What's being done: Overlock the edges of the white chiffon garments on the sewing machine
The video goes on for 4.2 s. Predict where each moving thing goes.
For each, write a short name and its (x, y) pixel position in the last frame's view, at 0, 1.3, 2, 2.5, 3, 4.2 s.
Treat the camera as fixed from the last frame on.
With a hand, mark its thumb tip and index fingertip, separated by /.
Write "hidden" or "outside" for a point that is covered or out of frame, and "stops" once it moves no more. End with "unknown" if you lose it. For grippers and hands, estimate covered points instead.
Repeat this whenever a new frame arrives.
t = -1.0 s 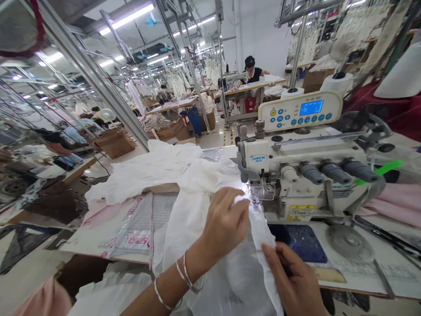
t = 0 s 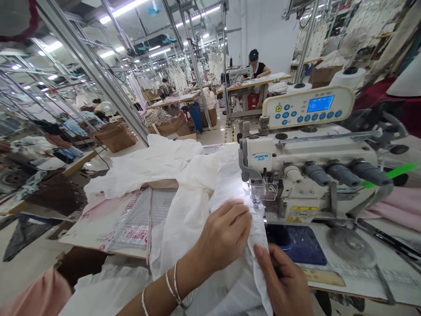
white chiffon garment: (204, 224) (203, 229) (210, 227) (206, 229) (215, 235) (203, 212)
left hand: (248, 220)/(258, 220) (248, 214)/(255, 215) (243, 217)/(257, 220) (252, 227)/(259, 225) (247, 207)/(253, 208) (252, 222)/(257, 219)
right hand: (256, 250)/(256, 267) (294, 217)/(297, 217) (258, 257)/(257, 276) unknown

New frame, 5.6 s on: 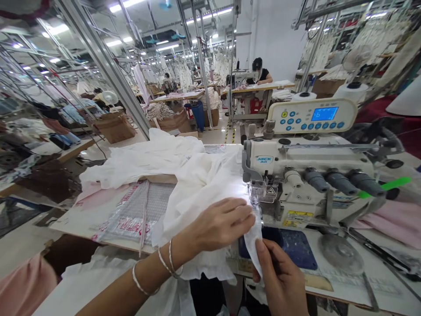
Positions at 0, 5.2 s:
white chiffon garment: (204, 197) (154, 158)
white chiffon garment: (99, 281) (172, 233)
left hand: (245, 219)/(252, 217) (91, 242)/(96, 245)

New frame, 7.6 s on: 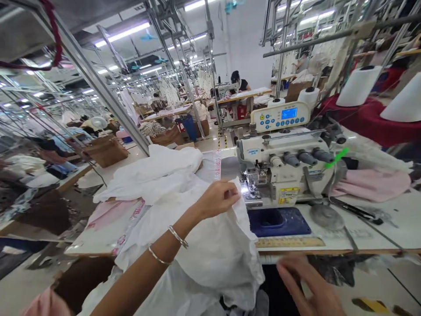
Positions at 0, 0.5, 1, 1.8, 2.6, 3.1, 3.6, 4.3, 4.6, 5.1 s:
white chiffon garment: (201, 241) (192, 228) (196, 227) (193, 230) (199, 227) (200, 224) (201, 220) (201, 214) stops
left hand: (238, 197)/(237, 201) (234, 201)/(240, 199) (244, 208)/(252, 199) (249, 209)/(255, 195) (248, 210)/(254, 198) (249, 207)/(253, 198) (251, 203)/(256, 198) (253, 199)/(258, 193) (249, 200)/(256, 196) (253, 203)/(258, 197)
right hand: (273, 259)/(270, 254) (248, 244)/(249, 257) (250, 216)/(246, 224) (262, 217)/(254, 195) (260, 222)/(258, 229) (258, 224)/(256, 227) (261, 221)/(259, 221) (259, 220)/(256, 220) (260, 223)/(255, 226) (258, 222)/(255, 224)

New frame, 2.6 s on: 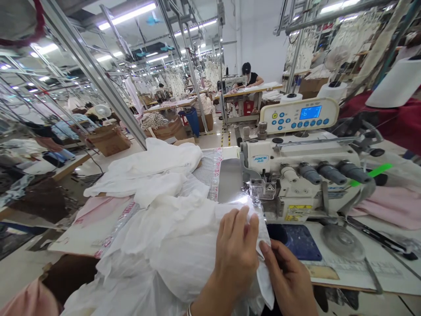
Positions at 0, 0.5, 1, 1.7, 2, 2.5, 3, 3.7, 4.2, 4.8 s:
white chiffon garment: (187, 246) (189, 242) (190, 237) (191, 231) (193, 232) (193, 229) (192, 230) (196, 243) (201, 245) (200, 229)
left hand: (249, 230)/(257, 216) (251, 226)/(255, 215) (253, 222)/(259, 217) (256, 218)/(263, 212) (251, 218)/(260, 215) (256, 223)/(263, 216) (252, 218)/(261, 212) (224, 210)/(215, 186) (187, 167)/(195, 166) (253, 218)/(261, 214)
right hand: (262, 246)/(259, 251) (260, 248)/(256, 248) (263, 245)/(260, 242) (261, 244)/(257, 240) (262, 247)/(255, 248) (260, 246)/(255, 245) (260, 244)/(257, 244) (243, 254)/(239, 252) (268, 306)/(260, 289) (259, 257)/(255, 265)

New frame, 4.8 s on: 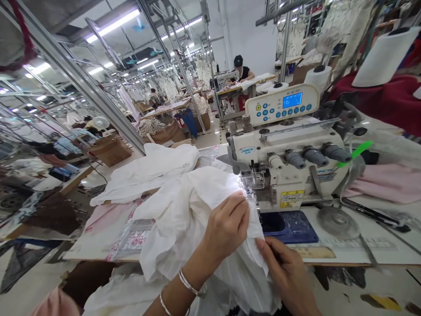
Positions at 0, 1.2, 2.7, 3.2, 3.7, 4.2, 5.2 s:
white chiffon garment: (197, 224) (196, 214) (197, 211) stops
left hand: (246, 209)/(253, 204) (248, 218)/(255, 211) (241, 208)/(251, 207) (242, 203)/(249, 198) (243, 209)/(250, 210) (236, 197)/(245, 199) (245, 211)/(251, 205)
right hand: (256, 245)/(253, 253) (263, 236)/(262, 250) (252, 235)/(258, 255) (253, 235)/(260, 253) (252, 243)/(253, 247) (253, 234)/(254, 239) (254, 236)/(256, 243)

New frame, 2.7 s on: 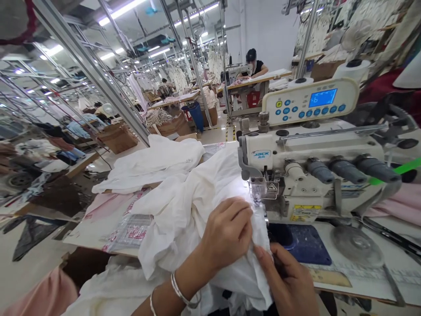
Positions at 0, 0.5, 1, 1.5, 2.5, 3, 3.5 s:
left hand: (246, 218)/(258, 219) (247, 212)/(256, 207) (248, 220)/(257, 221) (242, 205)/(252, 208) (251, 222)/(258, 216) (248, 230)/(263, 223) (246, 227)/(261, 220)
right hand: (256, 250)/(261, 271) (258, 250)/(263, 270) (256, 260)/(255, 263) (258, 249)/(257, 252) (259, 252)/(260, 258) (260, 256)/(261, 274) (261, 251)/(260, 269)

